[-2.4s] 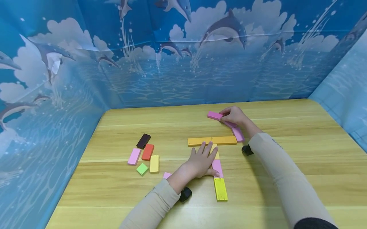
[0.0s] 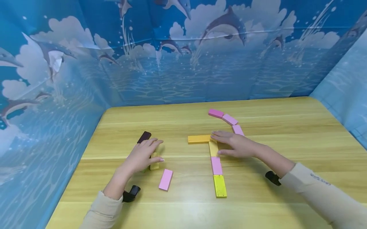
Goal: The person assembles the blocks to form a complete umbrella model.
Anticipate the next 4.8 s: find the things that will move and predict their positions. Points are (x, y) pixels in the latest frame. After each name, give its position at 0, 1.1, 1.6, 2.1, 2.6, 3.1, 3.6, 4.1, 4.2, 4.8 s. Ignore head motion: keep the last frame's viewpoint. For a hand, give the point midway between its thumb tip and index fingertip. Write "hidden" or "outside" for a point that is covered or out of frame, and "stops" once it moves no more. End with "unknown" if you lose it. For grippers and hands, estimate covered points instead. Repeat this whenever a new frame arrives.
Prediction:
light pink block: (166, 179) (166, 179) (167, 179) (169, 169) (169, 155) (170, 143) (177, 135) (181, 134) stops
left hand: (170, 150) (171, 179) (174, 182) (178, 170) (177, 156) (177, 143) (183, 134) (186, 132) stops
right hand: (220, 144) (219, 152) unknown

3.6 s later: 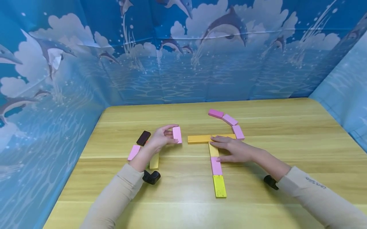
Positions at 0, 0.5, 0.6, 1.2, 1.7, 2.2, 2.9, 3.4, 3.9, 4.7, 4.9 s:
left hand: (183, 134) (186, 132) (187, 132) (188, 132) (188, 133) (178, 132) (145, 136) (137, 152) (141, 154) (137, 152) (136, 148)

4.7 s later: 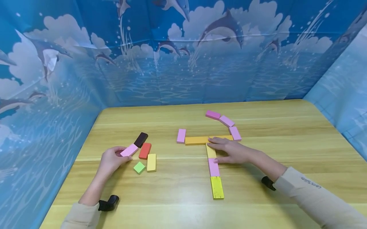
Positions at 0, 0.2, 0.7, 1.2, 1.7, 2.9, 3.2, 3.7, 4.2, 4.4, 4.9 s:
light pink block: (129, 151) (128, 148) (140, 134) (161, 127) (176, 123) (188, 123) stops
left hand: (134, 154) (133, 150) (146, 137) (167, 130) (182, 125) (194, 124) (194, 124) (193, 124) (189, 122) (186, 122) (165, 121)

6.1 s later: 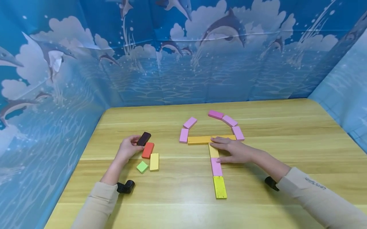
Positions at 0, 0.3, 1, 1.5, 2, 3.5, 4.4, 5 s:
dark brown block: (144, 139) (144, 139) (143, 138) (142, 135) (152, 126) (188, 119) (198, 116) (201, 115)
left hand: (147, 142) (148, 142) (147, 141) (147, 137) (158, 130) (192, 123) (202, 117) (205, 115)

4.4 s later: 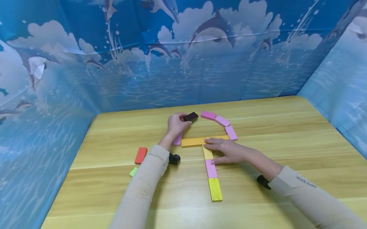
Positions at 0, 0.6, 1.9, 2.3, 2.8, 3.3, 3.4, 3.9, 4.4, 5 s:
left hand: (195, 118) (197, 117) (188, 116) (179, 114) (158, 122) (144, 141) (143, 145) (145, 154) (146, 156) (145, 151)

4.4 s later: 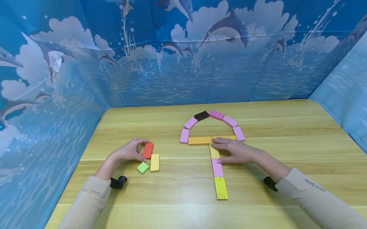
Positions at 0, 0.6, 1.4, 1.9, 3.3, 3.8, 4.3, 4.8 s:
red block: (148, 151) (147, 147) (153, 147) (168, 160) (206, 200) (209, 201) (211, 202) (213, 203)
left hand: (154, 151) (153, 147) (158, 146) (172, 154) (209, 199) (212, 200) (215, 201) (216, 203)

